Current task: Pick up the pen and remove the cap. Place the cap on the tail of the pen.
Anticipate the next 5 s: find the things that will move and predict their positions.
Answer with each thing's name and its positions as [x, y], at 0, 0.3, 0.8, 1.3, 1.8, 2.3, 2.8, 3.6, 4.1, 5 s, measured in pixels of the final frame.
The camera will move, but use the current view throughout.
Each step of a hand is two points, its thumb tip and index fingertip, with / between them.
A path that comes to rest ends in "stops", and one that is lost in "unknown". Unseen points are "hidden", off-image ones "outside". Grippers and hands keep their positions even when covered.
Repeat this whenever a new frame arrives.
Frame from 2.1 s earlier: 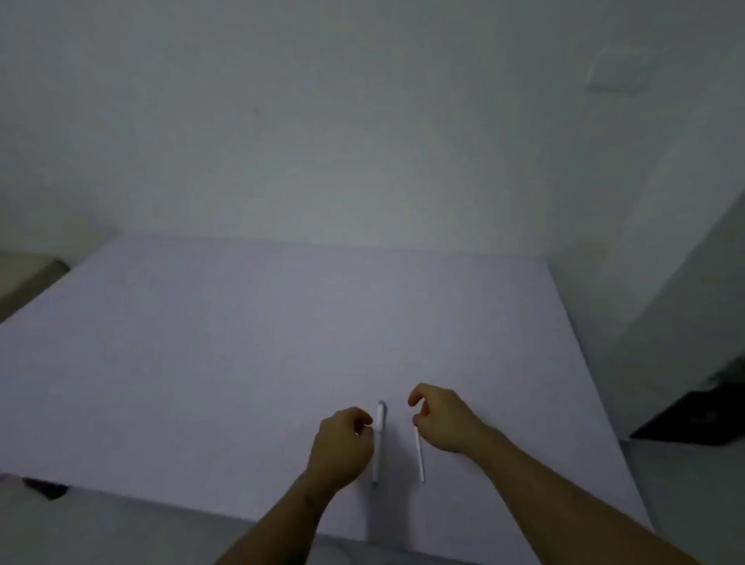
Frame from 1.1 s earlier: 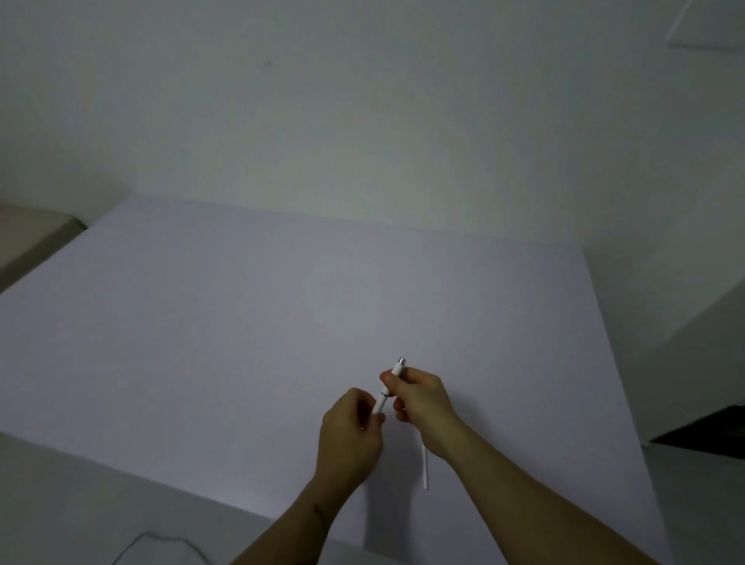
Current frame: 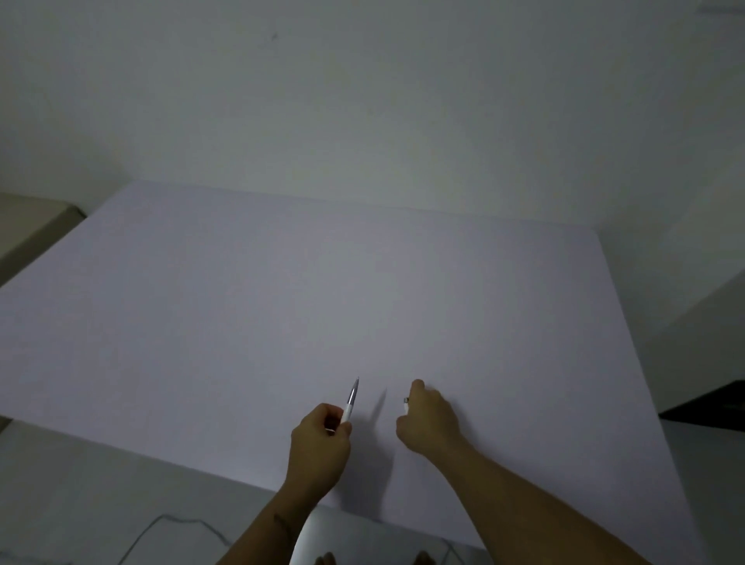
white pen barrel: [346, 416] [339, 418] [328, 417] [334, 418] [326, 419] [319, 414] [321, 415] [319, 417] stops
silver pen tip section: [354, 391] [350, 394] [345, 393] [347, 400] [343, 401] [340, 394] [342, 396] [340, 397] [335, 398] [333, 399]
left hand: [346, 423]/[347, 423] [338, 424]/[341, 423] [330, 425]/[329, 423] [328, 416]/[339, 427] [322, 419]/[326, 428] [318, 416]/[321, 423] [319, 416]/[322, 420] [316, 421]/[319, 425] [310, 423]/[314, 425] [310, 422]/[313, 425]
right hand: [405, 418]/[414, 398] [407, 413]/[412, 410] [366, 407]/[362, 400] [345, 393]/[336, 390] [344, 395]/[360, 372] [344, 396]/[355, 367] [346, 394]/[354, 369] [344, 401]/[352, 375] [339, 407]/[349, 380] [336, 402]/[346, 378]

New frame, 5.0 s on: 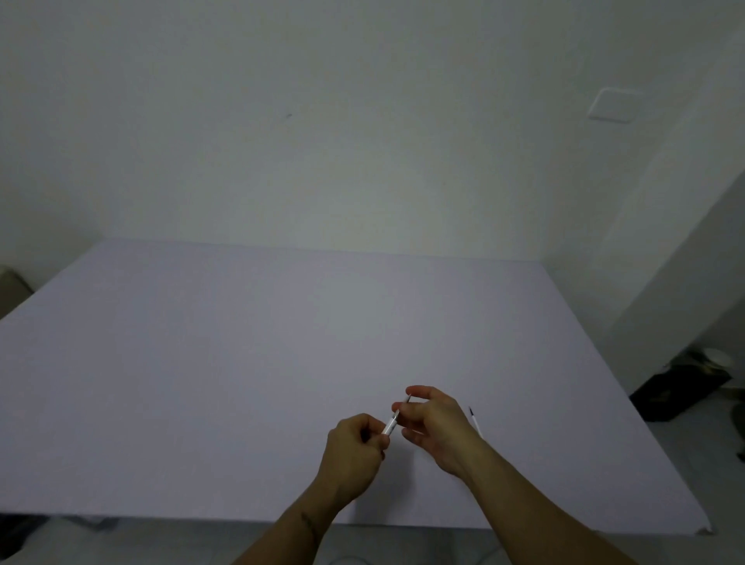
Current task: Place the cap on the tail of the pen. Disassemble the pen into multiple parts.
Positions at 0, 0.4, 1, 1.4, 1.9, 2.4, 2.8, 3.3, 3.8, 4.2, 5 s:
white pen barrel: [388, 431] [392, 427] [399, 425] [395, 436] [392, 445] [405, 441] [392, 458] [397, 458] [429, 450] [460, 438] [462, 448]
silver pen tip section: [399, 411] [406, 405] [418, 398] [427, 388] [426, 416] [436, 425] [416, 422] hidden hidden hidden [418, 434]
clear refill with black and yellow ink: hidden hidden [407, 412] [406, 417] [394, 410] [405, 408] [390, 425] [396, 425] [441, 413] [509, 396] [515, 438]
left hand: [382, 436]/[388, 437] [385, 428]/[395, 433] [388, 422]/[404, 424] [392, 438]/[398, 435] [390, 436]/[397, 434] [399, 431]/[408, 430] [388, 451]/[397, 445] [393, 451]/[404, 445] [428, 442]/[437, 442] [460, 434]/[468, 431] [463, 449]/[466, 447]
right hand: [403, 413]/[405, 392] [411, 410]/[415, 384] [424, 402]/[429, 381] [429, 390]/[438, 372] [430, 417]/[430, 397] [437, 435]/[434, 422] [422, 437]/[420, 421] [412, 425]/[408, 418] [442, 400]/[438, 404] [504, 382]/[501, 387] [508, 417]/[513, 418]

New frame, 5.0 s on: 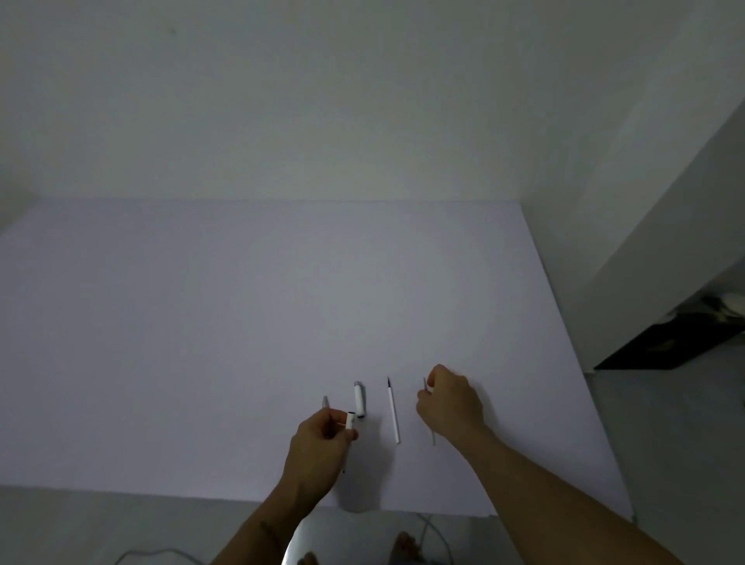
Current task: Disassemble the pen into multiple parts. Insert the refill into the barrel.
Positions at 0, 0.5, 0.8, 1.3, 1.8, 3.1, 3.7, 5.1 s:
white pen barrel: [349, 431] [327, 428] [319, 434] [290, 435] [273, 439] [237, 450] [238, 451] [246, 447]
silver pen tip section: [326, 403] [326, 403] [326, 403] [326, 403] [326, 403] [285, 380] [273, 396] [278, 422]
white pen refill: [393, 411] [393, 411] [376, 395] [308, 382] [280, 405] [226, 425] [225, 433] hidden
left hand: [351, 431]/[354, 429] [326, 434]/[336, 426] [318, 439]/[327, 431] [286, 443]/[295, 437] [270, 446]/[279, 440] [240, 451]/[243, 444] [239, 456]/[242, 452] [243, 449]/[249, 444]
right hand: [425, 391]/[432, 391] [385, 408]/[393, 402] [381, 411]/[386, 404] [327, 376]/[324, 383] [305, 397]/[298, 401] [276, 388]/[271, 382] [265, 401]/[259, 393] [256, 411]/[266, 429]

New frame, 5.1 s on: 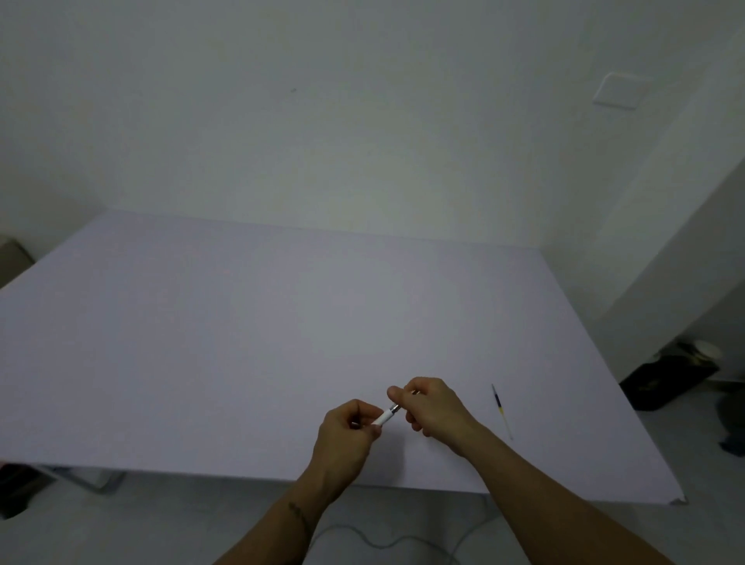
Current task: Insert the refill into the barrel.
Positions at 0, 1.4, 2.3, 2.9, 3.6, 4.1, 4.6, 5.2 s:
white pen barrel: [381, 422] [386, 426] [380, 416] [383, 412] [382, 408] [384, 406] stops
silver pen tip section: [402, 403] [402, 406] [399, 397] [399, 397] [401, 391] [398, 395] [398, 388] [406, 386]
left hand: [376, 424]/[384, 418] [381, 431]/[390, 424] [376, 422]/[384, 415] [379, 418]/[387, 411] [379, 415]/[385, 404] [382, 412]/[388, 402] stops

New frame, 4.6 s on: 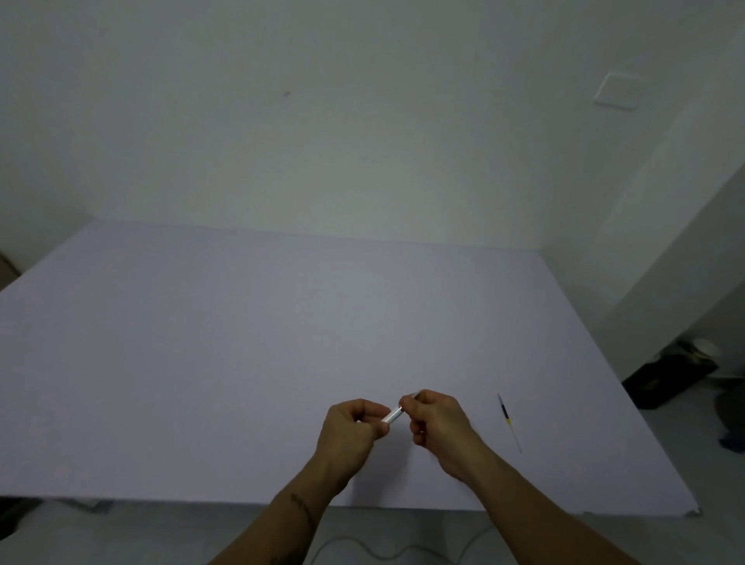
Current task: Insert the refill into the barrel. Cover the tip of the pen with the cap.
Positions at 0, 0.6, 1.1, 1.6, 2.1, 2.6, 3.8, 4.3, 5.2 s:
white pen barrel: [389, 418] [392, 421] [403, 420] [416, 409] [430, 397] [414, 410] [397, 397] [412, 386] [461, 430]
white pen cap: [450, 406] [450, 406] [450, 406] [450, 406] [450, 406] [450, 406] [428, 355] [427, 361] [456, 384]
silver pen tip section: [404, 405] [413, 402] [418, 407] [427, 399] [443, 378] [421, 390] [410, 378] hidden hidden
left hand: [384, 425]/[391, 414] [386, 427]/[392, 417] [397, 428]/[404, 419] [411, 418]/[418, 409] [423, 405]/[433, 397] [410, 419]/[416, 412] [394, 403]/[401, 397] [408, 396]/[413, 388] [428, 424]/[432, 417]
right hand: [403, 401]/[398, 410] [403, 403]/[397, 410] [415, 403]/[413, 414] [426, 395]/[431, 405] [432, 384]/[438, 392] [440, 400]/[444, 388] [427, 352]/[430, 348] [426, 361]/[425, 357] [452, 401]/[454, 387]

